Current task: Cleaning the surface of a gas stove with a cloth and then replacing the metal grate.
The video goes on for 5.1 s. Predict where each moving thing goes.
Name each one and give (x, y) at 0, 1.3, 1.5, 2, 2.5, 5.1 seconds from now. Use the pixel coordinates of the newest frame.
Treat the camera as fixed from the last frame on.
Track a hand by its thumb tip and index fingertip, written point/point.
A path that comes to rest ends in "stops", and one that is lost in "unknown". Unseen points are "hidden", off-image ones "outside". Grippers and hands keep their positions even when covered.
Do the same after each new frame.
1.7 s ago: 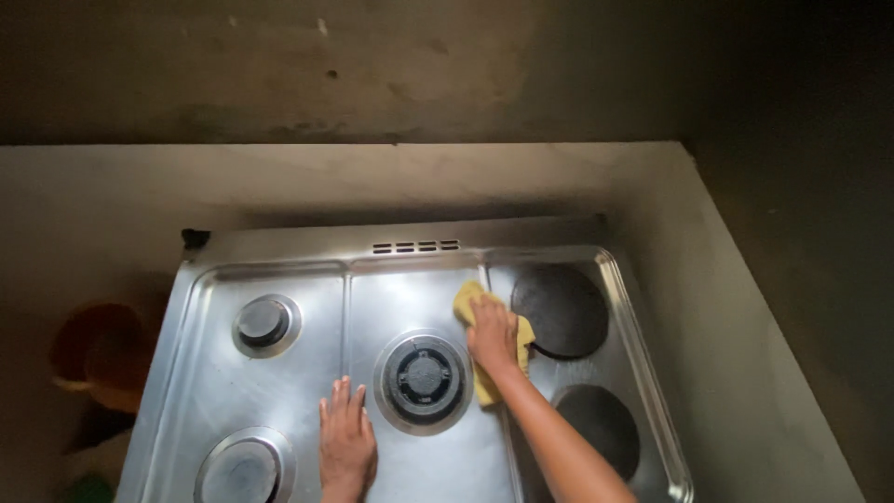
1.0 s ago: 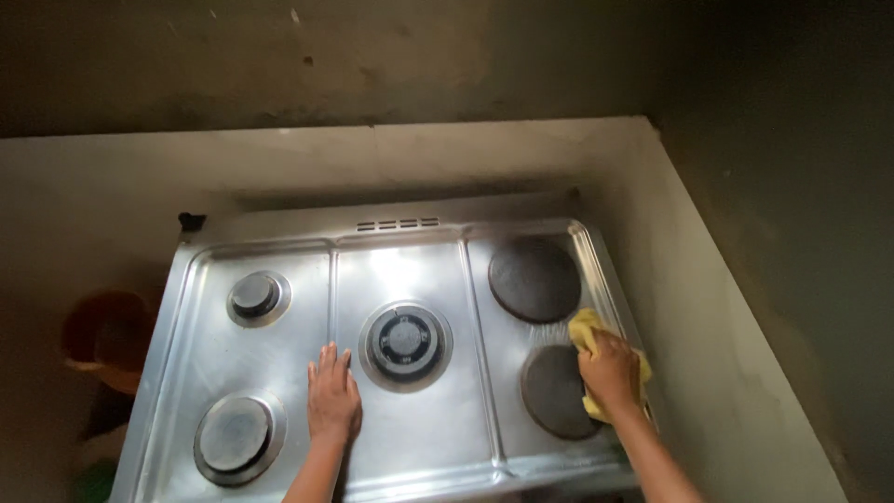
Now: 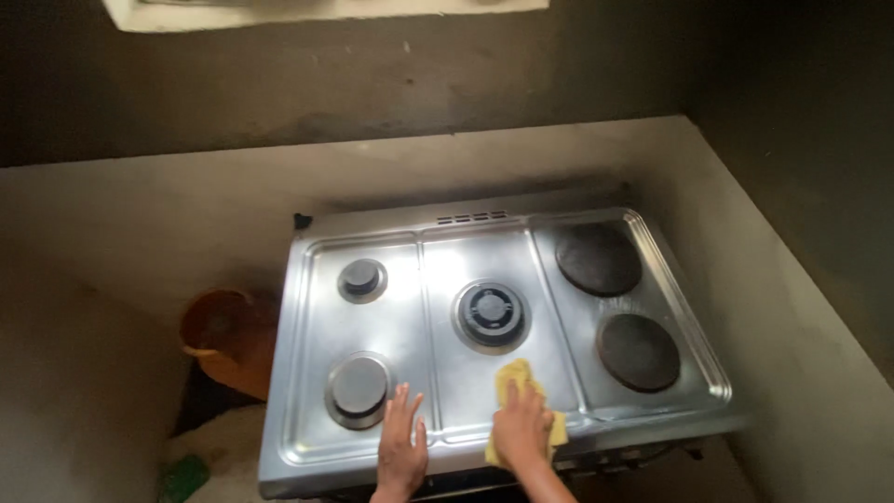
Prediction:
yellow cloth: (524, 412) outside outside outside outside hidden
left hand: (419, 420)/(418, 393) outside outside outside outside outside

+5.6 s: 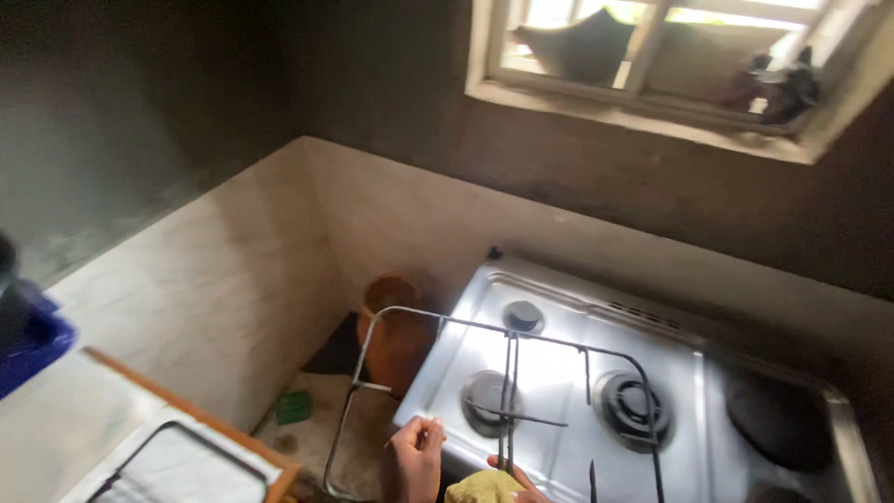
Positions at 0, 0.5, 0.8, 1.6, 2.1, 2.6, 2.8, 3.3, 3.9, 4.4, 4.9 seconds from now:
yellow cloth: hidden (596, 486) (612, 468) (620, 440) (656, 438) (702, 435) (724, 434) (714, 451) (780, 455) (811, 467) (766, 490)
metal two-burner stove grate: (508, 416) (677, 421) (698, 418) (715, 439) (702, 406) (677, 379) (672, 390) (688, 402) (671, 374) (665, 359) (651, 384)
left hand: (439, 421)/(437, 442) (590, 410)/(577, 374) (604, 403)/(550, 370) (622, 330)/(642, 342) (594, 300)/(627, 327) (574, 275)/(602, 301) (582, 277)/(611, 302) (597, 280)/(624, 306) (577, 258)/(594, 281) (566, 245)/(588, 266) (591, 264)/(616, 291)

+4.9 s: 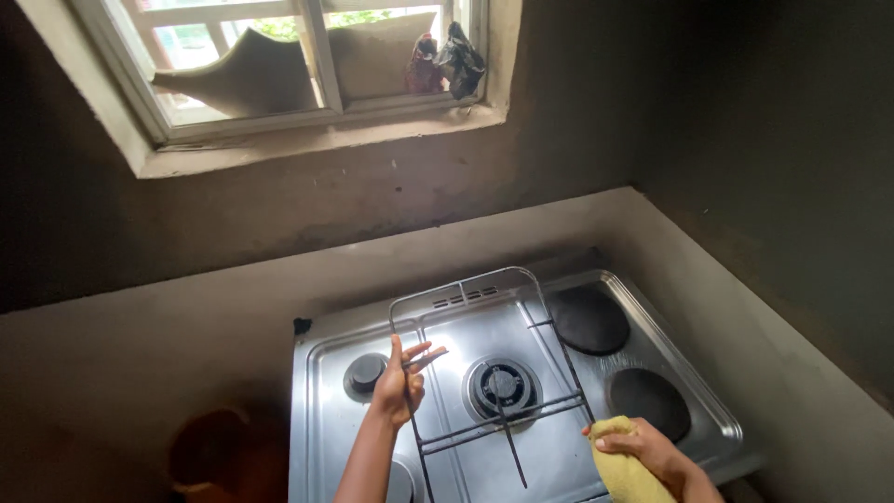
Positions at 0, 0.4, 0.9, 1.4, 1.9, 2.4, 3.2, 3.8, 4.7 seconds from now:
yellow cloth: (623, 465) (610, 446) (595, 417) (592, 406) (586, 412) (592, 412) (601, 420) (588, 433) (568, 415)
metal two-burner stove grate: (503, 422) (507, 404) (504, 384) (505, 380) (504, 381) (509, 384) (508, 382) (502, 366) (494, 351)
left hand: (392, 337)/(430, 344) (417, 341)/(420, 344) (420, 339)/(422, 344) (425, 340)/(427, 345) (432, 337)/(429, 346) (438, 341)/(430, 348) (433, 339)/(427, 348) (447, 333)/(439, 324) (429, 329)/(430, 326)
right hand: (596, 442)/(585, 437) (592, 426)/(581, 420) (576, 400)/(571, 401) (573, 392)/(564, 392) (572, 400)/(570, 402) (577, 401)/(579, 406) (579, 398)/(579, 403) (581, 425)/(565, 433) (560, 382)/(534, 388)

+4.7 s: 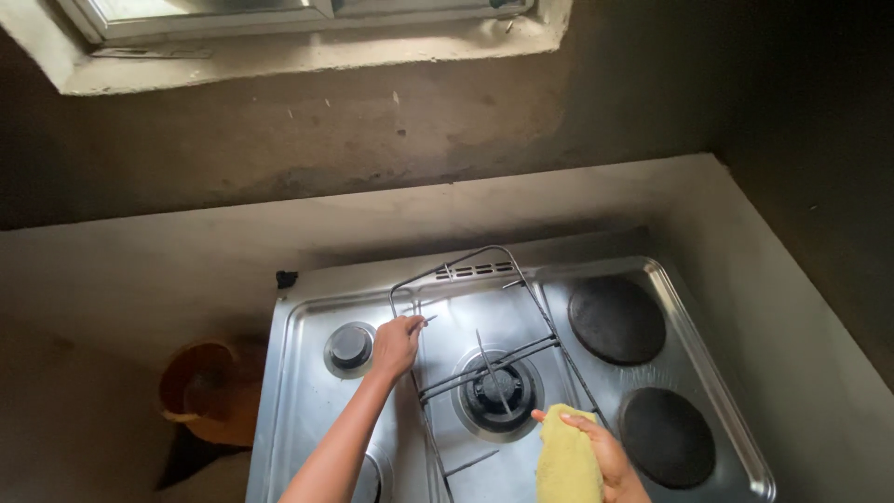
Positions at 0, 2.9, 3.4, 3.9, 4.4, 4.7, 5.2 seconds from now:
yellow cloth: (567, 457) (632, 435) (602, 480) (586, 487) (572, 483) (554, 477) (481, 499)
metal two-burner stove grate: (490, 369) (497, 389) (497, 389) (496, 380) (493, 384) (477, 382) (397, 413)
right hand: (564, 416)/(532, 414) (611, 395)/(592, 385) (581, 446)/(571, 432) (562, 450)/(560, 437) (560, 460)/(567, 456) (545, 464)/(549, 454) (471, 490)/(477, 472)

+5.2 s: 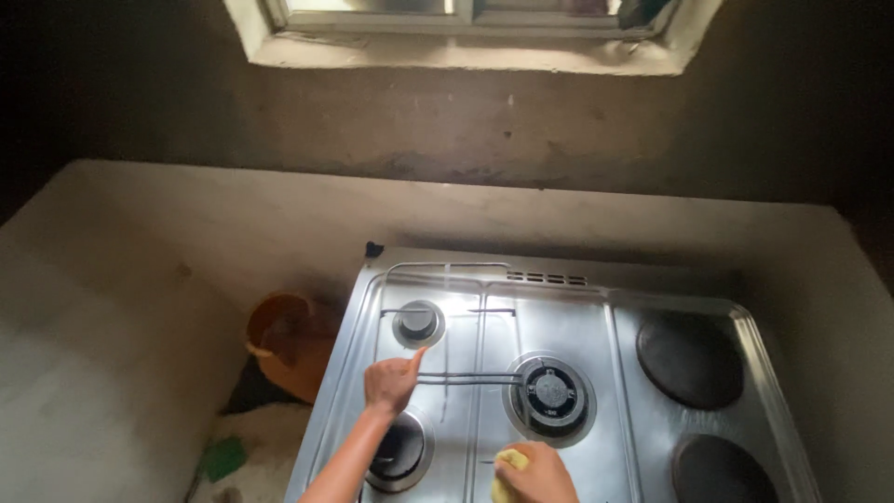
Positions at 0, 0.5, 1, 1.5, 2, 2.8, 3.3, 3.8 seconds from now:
yellow cloth: (507, 475) (453, 458) (444, 456) (444, 462) (493, 485) (485, 496) (505, 469) outside
metal two-burner stove grate: (446, 379) (413, 367) (415, 366) (417, 365) (420, 365) (429, 364) (435, 370) (435, 370)
left hand: (424, 352)/(408, 381) (391, 338)/(377, 363) (389, 338)/(376, 360) (388, 338)/(375, 361) (366, 345)/(367, 343) (347, 367)/(360, 351) (334, 408)/(340, 385) outside
right hand: (500, 463)/(507, 451) (448, 446)/(456, 443) (439, 439)/(449, 438) (438, 439)/(444, 435) (485, 444)/(485, 426) (473, 445)/(480, 438) (509, 426)/(507, 405) outside

